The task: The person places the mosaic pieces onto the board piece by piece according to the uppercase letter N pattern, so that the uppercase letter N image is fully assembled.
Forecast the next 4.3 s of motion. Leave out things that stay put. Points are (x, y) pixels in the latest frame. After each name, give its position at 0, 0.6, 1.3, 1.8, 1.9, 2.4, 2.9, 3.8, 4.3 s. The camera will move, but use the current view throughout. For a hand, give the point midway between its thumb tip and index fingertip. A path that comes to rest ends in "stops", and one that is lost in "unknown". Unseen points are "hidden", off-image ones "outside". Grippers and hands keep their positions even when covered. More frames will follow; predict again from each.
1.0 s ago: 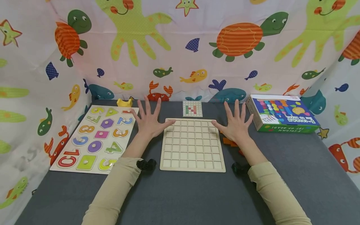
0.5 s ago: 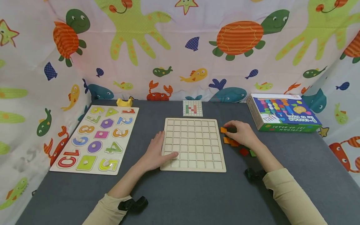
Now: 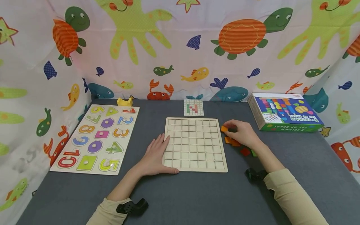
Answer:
orange square tile: (224, 129) (201, 133) stops
orange square tile: (228, 140) (228, 140) (228, 140) (228, 140) (228, 140) (228, 140) (211, 139) (202, 139) (202, 139)
right hand: (224, 129) (203, 134) (201, 135) (223, 133) (226, 136) (229, 140) (213, 140) (205, 141) (228, 139)

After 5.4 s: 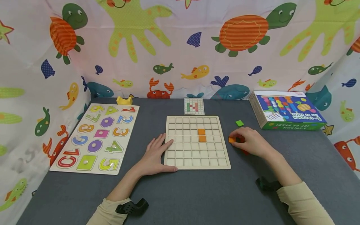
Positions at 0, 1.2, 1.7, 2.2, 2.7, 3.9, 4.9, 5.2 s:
orange square tile: (232, 140) (205, 146) stops
red square tile: (239, 135) (239, 135) (239, 135) (238, 135) (238, 135) (212, 147) (204, 153) (204, 153)
right hand: (232, 140) (207, 146) (205, 146) (224, 140) (240, 137) (213, 148) (207, 153) (220, 148)

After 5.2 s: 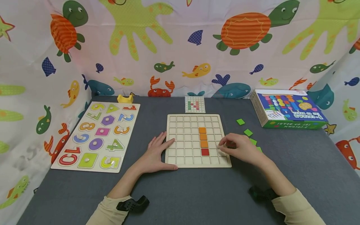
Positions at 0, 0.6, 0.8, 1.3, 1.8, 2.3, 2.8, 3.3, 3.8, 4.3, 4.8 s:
red square tile: (244, 140) (243, 141) (238, 141) (227, 141) (203, 144) (196, 144) stops
red square tile: (248, 149) (248, 149) (248, 149) (248, 149) (248, 149) (248, 149) (248, 149) (247, 149) (240, 147) (233, 144) (204, 140)
right hand: (221, 147) (242, 141) (238, 140) (227, 140) (204, 145) (197, 145) (214, 141) (247, 146) (241, 147) (231, 143) (204, 140)

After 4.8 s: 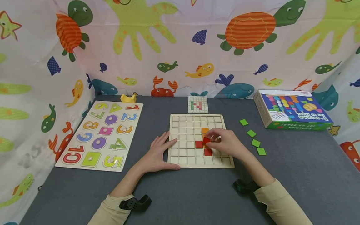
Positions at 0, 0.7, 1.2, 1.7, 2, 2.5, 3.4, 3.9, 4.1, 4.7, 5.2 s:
red square tile: (206, 140) (190, 137) stops
green square tile: (244, 122) (244, 122) (244, 122) (244, 122) (244, 122) (242, 122) (197, 126) (183, 130) stops
right hand: (207, 140) (191, 137) (202, 130) (235, 120) (242, 121) (242, 121) (199, 125) (184, 130) (184, 130) (192, 128) (227, 127)

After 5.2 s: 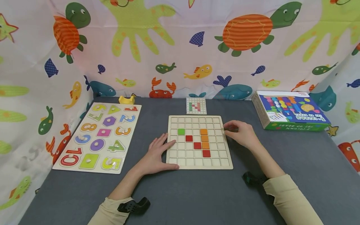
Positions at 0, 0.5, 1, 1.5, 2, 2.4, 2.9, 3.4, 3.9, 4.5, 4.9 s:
green square tile: (249, 134) (250, 134) (244, 133) (221, 131) (197, 132) (183, 136) (181, 138) stops
right hand: (225, 128) (247, 131) (243, 131) (220, 129) (196, 131) (182, 136) (180, 137) (194, 134) (229, 136) (251, 141) (248, 140)

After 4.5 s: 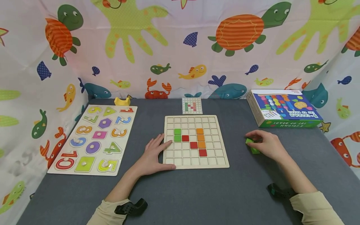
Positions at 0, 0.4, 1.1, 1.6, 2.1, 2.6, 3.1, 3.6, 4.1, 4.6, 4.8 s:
green square tile: (249, 142) (247, 141) (218, 134) (191, 137) (179, 144) stops
green square tile: (255, 151) (255, 151) (255, 151) (255, 151) (255, 151) (255, 151) (255, 151) (255, 150) (255, 150) (245, 147) (236, 145)
right hand: (246, 139) (243, 138) (216, 132) (190, 136) (176, 144) (177, 144) (201, 141) (239, 144) (253, 148) (244, 146) (236, 144)

